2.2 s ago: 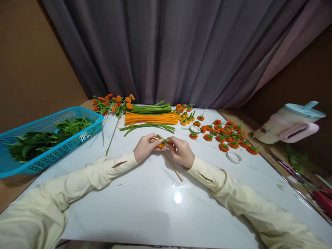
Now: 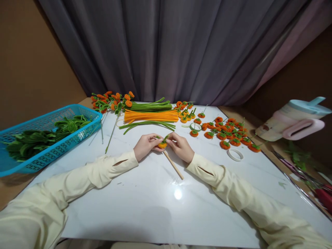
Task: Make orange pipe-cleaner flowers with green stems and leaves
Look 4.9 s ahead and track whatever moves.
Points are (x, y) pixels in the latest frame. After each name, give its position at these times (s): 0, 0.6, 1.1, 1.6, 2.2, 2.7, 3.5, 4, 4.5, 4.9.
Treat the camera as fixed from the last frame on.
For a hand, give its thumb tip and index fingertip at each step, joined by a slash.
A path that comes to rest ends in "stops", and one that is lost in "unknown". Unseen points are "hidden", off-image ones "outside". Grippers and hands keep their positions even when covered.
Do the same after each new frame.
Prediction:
left hand: (166, 139)/(163, 140) (165, 141)/(164, 141) (164, 134)/(162, 132) (164, 142)/(163, 137) (162, 144)/(164, 142) (164, 148)/(163, 141) (165, 144)/(163, 139) (164, 139)/(164, 138) (162, 140)/(163, 136) (163, 140)/(163, 135)
right hand: (167, 140)/(168, 142) (164, 140)/(168, 142) (168, 141)/(169, 144) (168, 139)/(168, 141) (167, 142)/(168, 145) (166, 142)/(168, 145) (166, 141)/(165, 140) (168, 139)/(167, 140) (166, 139)/(168, 140) (164, 146)/(165, 144)

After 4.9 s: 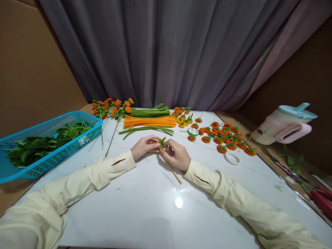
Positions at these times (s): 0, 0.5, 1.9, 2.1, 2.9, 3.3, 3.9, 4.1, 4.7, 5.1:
left hand: (161, 145)/(161, 140) (160, 142)/(158, 138) (160, 143)/(159, 139) (161, 145)/(161, 141) (160, 150)/(164, 148) (162, 152)/(163, 148) (161, 145)/(160, 141) (161, 145)/(160, 141) (160, 144)/(162, 144) (161, 144)/(162, 144)
right hand: (162, 151)/(164, 149) (165, 147)/(164, 145) (165, 148)/(162, 146) (162, 151)/(160, 149) (162, 144)/(162, 148) (163, 143)/(165, 148) (165, 148)/(164, 150) (163, 147)/(165, 146) (162, 150)/(160, 153) (167, 151)/(165, 153)

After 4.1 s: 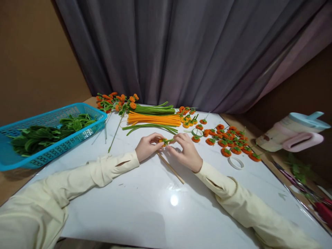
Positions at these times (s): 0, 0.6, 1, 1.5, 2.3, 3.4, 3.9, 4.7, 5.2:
orange pipe-cleaner flower with green stem: (164, 142) (166, 145) (166, 146) (166, 148) (166, 153) (168, 156) (168, 154) (168, 148) (165, 148)
left hand: (166, 143)/(164, 140) (165, 142)/(166, 142) (166, 143)/(166, 143) (168, 144)/(167, 144) (168, 149)/(168, 148) (170, 155)/(171, 153) (171, 153)/(171, 150) (170, 157)/(170, 145) (166, 143)/(168, 145)
right hand: (167, 146)/(169, 145) (167, 148)/(164, 151) (171, 150)/(169, 152) (176, 147)/(171, 150) (174, 151)/(171, 154) (174, 149)/(168, 152) (175, 153)/(173, 154) (171, 145)/(173, 150) (168, 144)/(171, 148)

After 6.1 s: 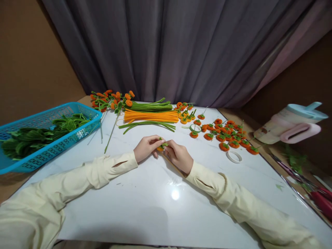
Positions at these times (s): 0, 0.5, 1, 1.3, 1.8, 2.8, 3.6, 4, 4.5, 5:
left hand: (166, 141)/(165, 144) (166, 143)/(165, 146) (165, 141)/(166, 145) (166, 147)/(165, 149) (168, 149)/(167, 148) (168, 150)/(166, 148) (169, 149)/(167, 145) (170, 150)/(167, 147) (168, 150)/(168, 147) (167, 149)/(166, 147)
right hand: (167, 148)/(165, 149) (165, 148)/(165, 150) (166, 145)/(167, 144) (172, 148)/(161, 142) (171, 147)/(166, 148) (172, 150)/(170, 150) (171, 151)/(169, 153) (171, 151)/(169, 154) (168, 152)/(170, 153) (167, 155)/(169, 155)

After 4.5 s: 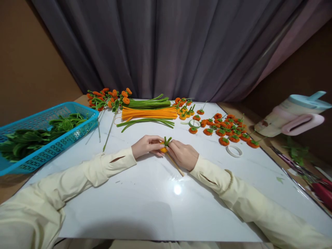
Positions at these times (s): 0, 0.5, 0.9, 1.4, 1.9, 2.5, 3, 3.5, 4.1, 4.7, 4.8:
orange pipe-cleaner flower with green stem: (164, 147) (163, 148) (164, 150) (163, 149) (164, 148) (164, 146) (157, 143) (157, 142) (157, 146) (161, 149) (162, 148)
wooden stick: (174, 163) (174, 163) (174, 163) (174, 163) (174, 163) (174, 163) (172, 151) (175, 136) (169, 145) (172, 144) (174, 143)
left hand: (166, 147)/(167, 144) (165, 146)/(165, 144) (164, 151)/(166, 148) (165, 154)/(165, 148) (167, 153)/(163, 149) (167, 148)/(163, 143) (158, 140)/(159, 138) (158, 141)/(159, 139) (160, 146)/(162, 143) (161, 149)/(163, 145) (161, 151)/(163, 145)
right hand: (167, 149)/(169, 150) (166, 151)/(169, 152) (167, 153)/(169, 154) (170, 149)/(169, 152) (168, 148)/(170, 152) (168, 145)/(170, 148) (173, 153)/(170, 149) (176, 138)/(169, 133) (172, 143)/(162, 145) (168, 145)/(167, 146) (168, 146)/(168, 146)

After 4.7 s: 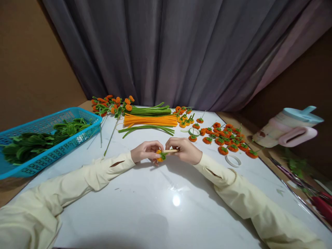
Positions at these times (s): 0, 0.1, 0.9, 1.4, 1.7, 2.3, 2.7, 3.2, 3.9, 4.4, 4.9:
wooden stick: (172, 151) (174, 151) (174, 148) (173, 149) (177, 151) (177, 157) (178, 164) (178, 164) (181, 160) (177, 162) (180, 153)
right hand: (168, 153)/(167, 154) (168, 153)/(168, 154) (167, 154)/(168, 153) (168, 154)/(167, 151) (172, 155)/(170, 148) (172, 159)/(171, 157) (172, 158)/(169, 158) (169, 160)/(168, 158) (172, 156)/(167, 150) (169, 157)/(167, 155) (189, 152)/(171, 142)

